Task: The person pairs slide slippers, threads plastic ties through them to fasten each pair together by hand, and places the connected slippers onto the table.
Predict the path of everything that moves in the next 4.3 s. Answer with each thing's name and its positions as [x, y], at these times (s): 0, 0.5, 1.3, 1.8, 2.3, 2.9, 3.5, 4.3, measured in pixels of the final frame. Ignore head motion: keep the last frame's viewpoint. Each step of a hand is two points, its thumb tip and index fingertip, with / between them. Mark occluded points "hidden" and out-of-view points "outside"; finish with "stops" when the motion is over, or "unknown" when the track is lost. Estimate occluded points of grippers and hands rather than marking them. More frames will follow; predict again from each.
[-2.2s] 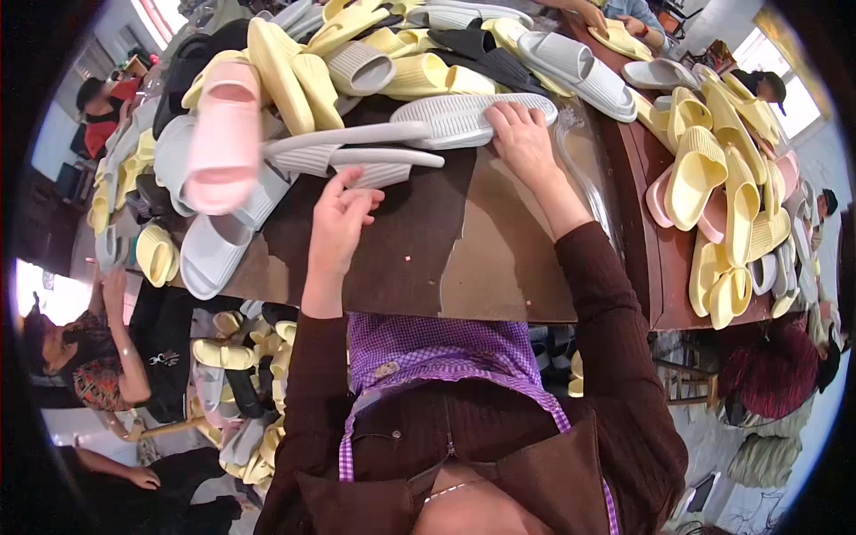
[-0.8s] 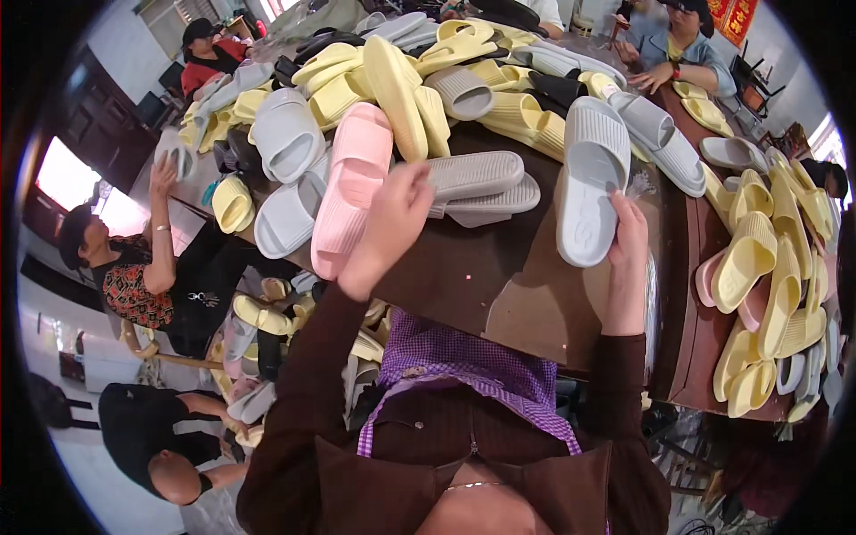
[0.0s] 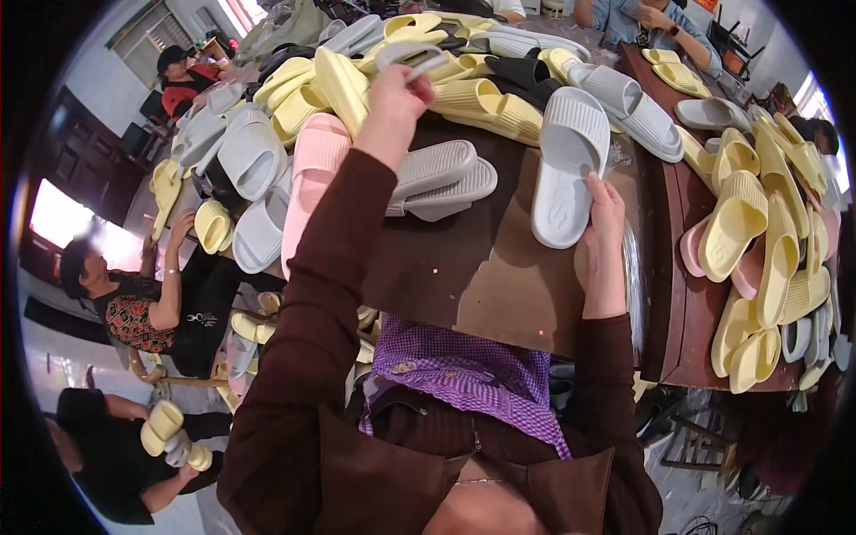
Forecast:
grey slide slipper: [568, 166] [656, 150] [553, 240] stops
grey slide slipper: [411, 59] [463, 203] [483, 278] [408, 257] [357, 292] [355, 290] [344, 279] [375, 278]
left hand: [406, 68]/[410, 68] [352, 161]/[360, 171] [468, 206]/[472, 207] [353, 204]/[362, 196] [312, 280]/[314, 268] [306, 275]/[311, 268] [310, 273]/[309, 264] [314, 243]/[324, 236]
right hand: [590, 174]/[582, 176] [664, 173]/[652, 165] [579, 234]/[578, 231] [529, 111]/[523, 103] [449, 90]/[447, 96] [433, 58]/[429, 53] [441, 72]/[447, 77] [552, 29]/[548, 31]

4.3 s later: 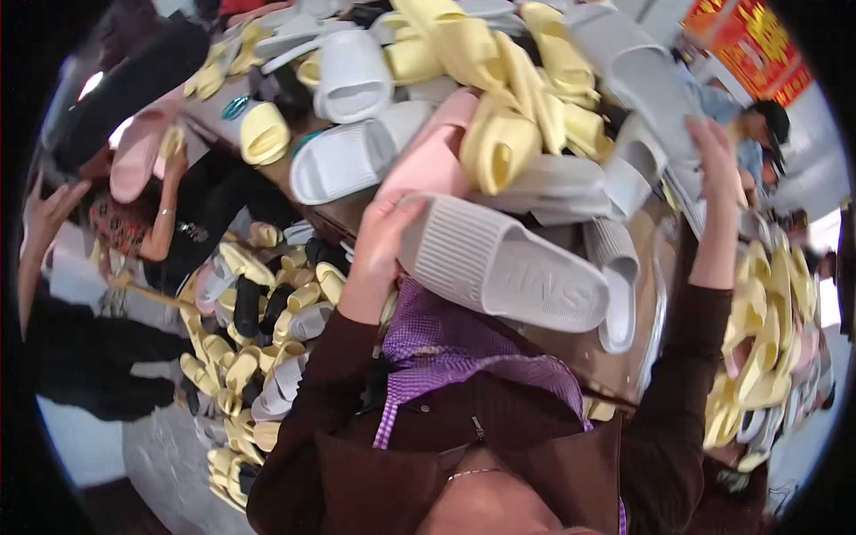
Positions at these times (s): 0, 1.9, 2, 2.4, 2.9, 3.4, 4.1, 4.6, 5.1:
grey slide slipper: [617, 278] [634, 309] [636, 310] [673, 322] [699, 370] [693, 383] stops
grey slide slipper: [500, 265] [569, 327] [569, 327] [569, 327] [569, 327] [569, 327] [569, 327] [540, 254] [536, 242]
grey slide slipper: [642, 78] [575, 280] [578, 281] [597, 284] [598, 307] [589, 295] [586, 289] [586, 244] [584, 237]
left hand: [424, 199]/[432, 196] [536, 286]/[543, 282] [535, 285]/[543, 280] [549, 279]/[561, 272] [562, 296]/[570, 290] [562, 280]/[571, 276] [476, 215]/[497, 183] [500, 171]/[522, 138] [516, 174]/[530, 146]
right hand: [696, 126]/[689, 122] [660, 302]/[664, 303] [660, 304]/[665, 305] [701, 323]/[707, 320] [726, 379]/[730, 372] [716, 400]/[718, 396] [665, 357]/[684, 337] [555, 239]/[573, 202] [642, 271]/[652, 262]

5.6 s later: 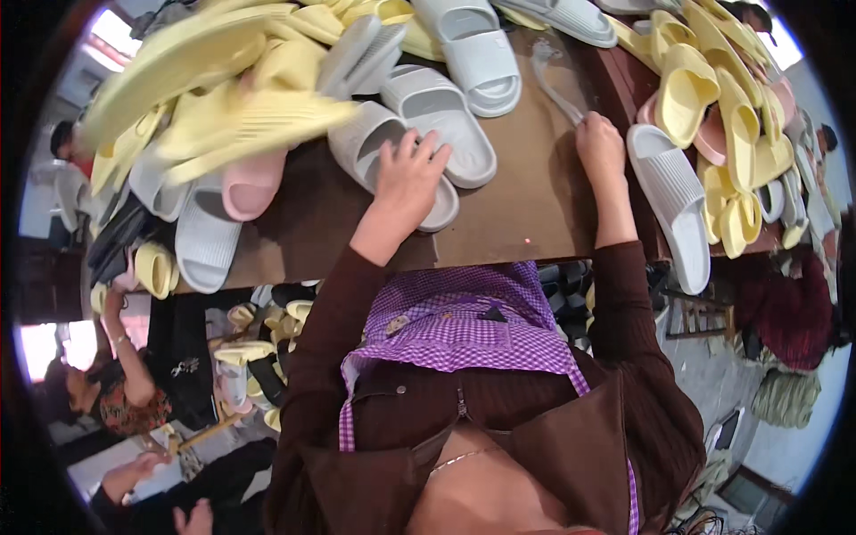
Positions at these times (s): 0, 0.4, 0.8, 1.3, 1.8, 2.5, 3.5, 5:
nested pair of yellow slippers: [254, 131] [254, 131] [254, 131] [320, 204] [194, 107] [202, 128] stops
thin clear plastic tie: hidden hidden hidden hidden hidden [597, 149] [559, 97] [435, 244]
left hand: [427, 171]/[444, 149] [427, 183]/[441, 162] [361, 248]/[369, 240] [319, 255]/[299, 235] [184, 129]/[160, 111] [284, 105]/[269, 76] [423, 79]/[435, 76] [428, 249]/[439, 255]
right hand: [584, 122]/[588, 127] [589, 118]/[593, 123] [585, 116]/[589, 119] [585, 127]/[591, 131] [593, 127]/[595, 128] [609, 125]/[603, 127] [563, 96]/[566, 94] [452, 239]/[418, 222]

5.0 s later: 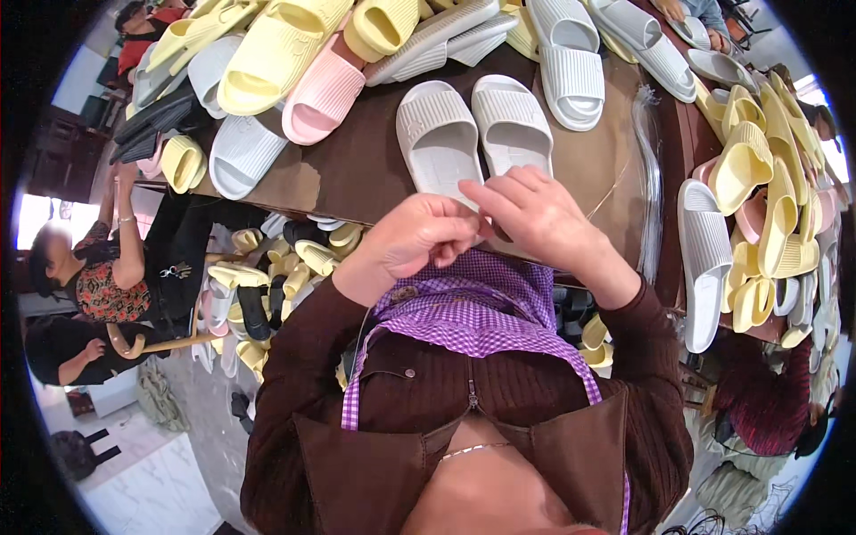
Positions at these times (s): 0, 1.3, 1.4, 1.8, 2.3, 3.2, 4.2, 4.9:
thin clear plastic tie: [481, 221] [515, 261] [514, 262] [504, 260] [515, 129] [458, 114] [485, 88] [483, 105]
left hand: [474, 224]/[482, 233] [497, 270]/[492, 265] [495, 270]/[489, 265] [485, 267]/[483, 262] [479, 169]/[471, 171] [463, 163]/[464, 161] [474, 98]/[478, 96] [475, 98]/[482, 101]
right hand: [499, 222]/[474, 194] [552, 255]/[549, 248] [548, 257]/[545, 250] [539, 262]/[532, 257] [550, 111]/[540, 102] [437, 82]/[436, 79] [502, 93]/[497, 88] [495, 111]/[492, 104]

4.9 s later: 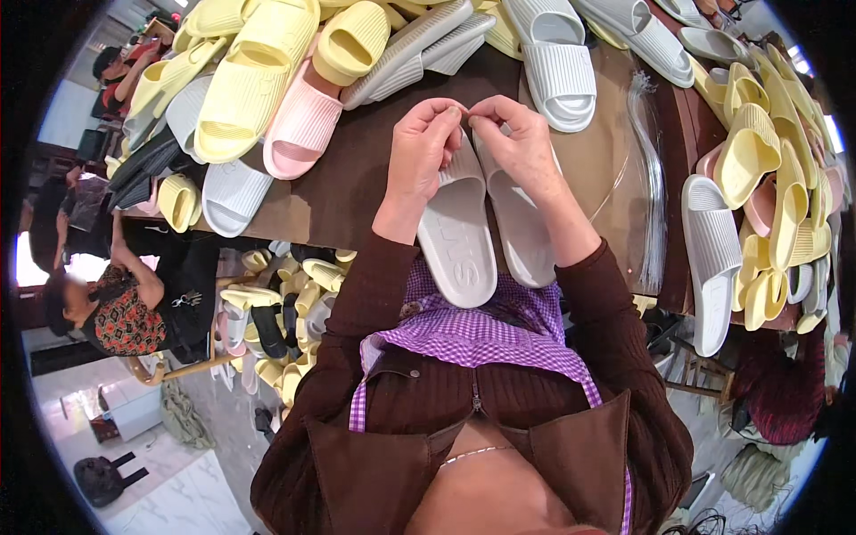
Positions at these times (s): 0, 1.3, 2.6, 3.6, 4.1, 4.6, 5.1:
grey slide slipper: [455, 221] [460, 201] hidden hidden hidden hidden hidden
grey slide slipper: [519, 214] [524, 182] hidden hidden hidden hidden hidden
grey slide slipper: [560, 80] [560, 80] [560, 80] [505, 89] [499, 141] [434, 204] [431, 221]
grey slide slipper: [547, 25] [547, 25] [547, 25] [523, 30] [532, 56] [528, 154] [493, 175]
left hand: [455, 109]/[463, 111] [432, 210]/[401, 177] [447, 186]/[451, 170] [471, 160]/[467, 144] [462, 193]/[455, 164] [383, 122]/[397, 109] [424, 114]/[426, 96]
right hand: [478, 120]/[475, 113] [550, 220]/[566, 188] unknown

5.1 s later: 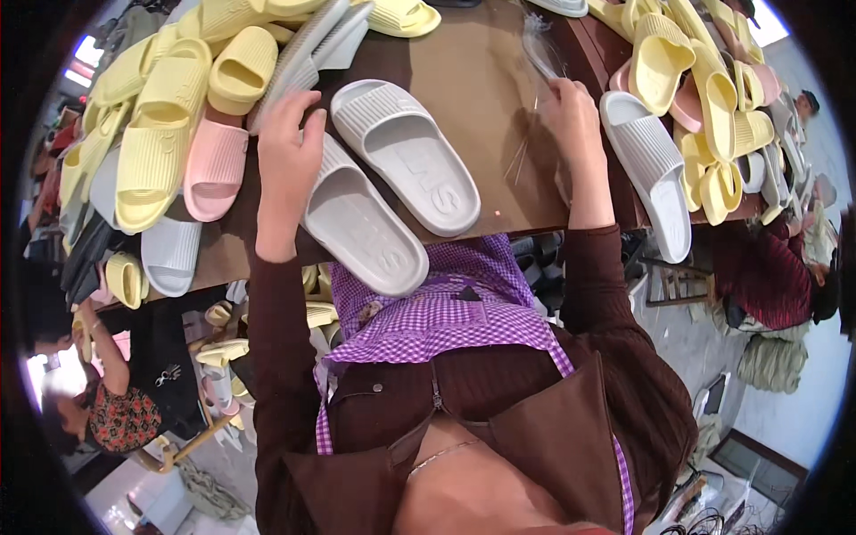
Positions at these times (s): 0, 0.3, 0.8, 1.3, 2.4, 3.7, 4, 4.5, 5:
thin clear plastic tie: hidden [541, 116] [522, 107] [475, 113] [375, 169] [420, 219] [404, 165] [384, 157] [388, 118]
left hand: [319, 115]/[318, 97] [381, 145]/[381, 124] [507, 118]/[518, 101] [476, 71]/[486, 76] [339, 176]/[364, 169] [392, 262]/[386, 251] [407, 222]/[404, 207] [389, 202]/[386, 204] [365, 188]/[365, 186]
right hand: [544, 96]/[548, 88] [552, 104]/[558, 105] [518, 111]/[519, 111] [489, 81]/[486, 64] [476, 82]/[452, 61] [452, 184]/[447, 182] [412, 142]/[408, 140] [414, 137]/[394, 132] [422, 71]/[414, 70]

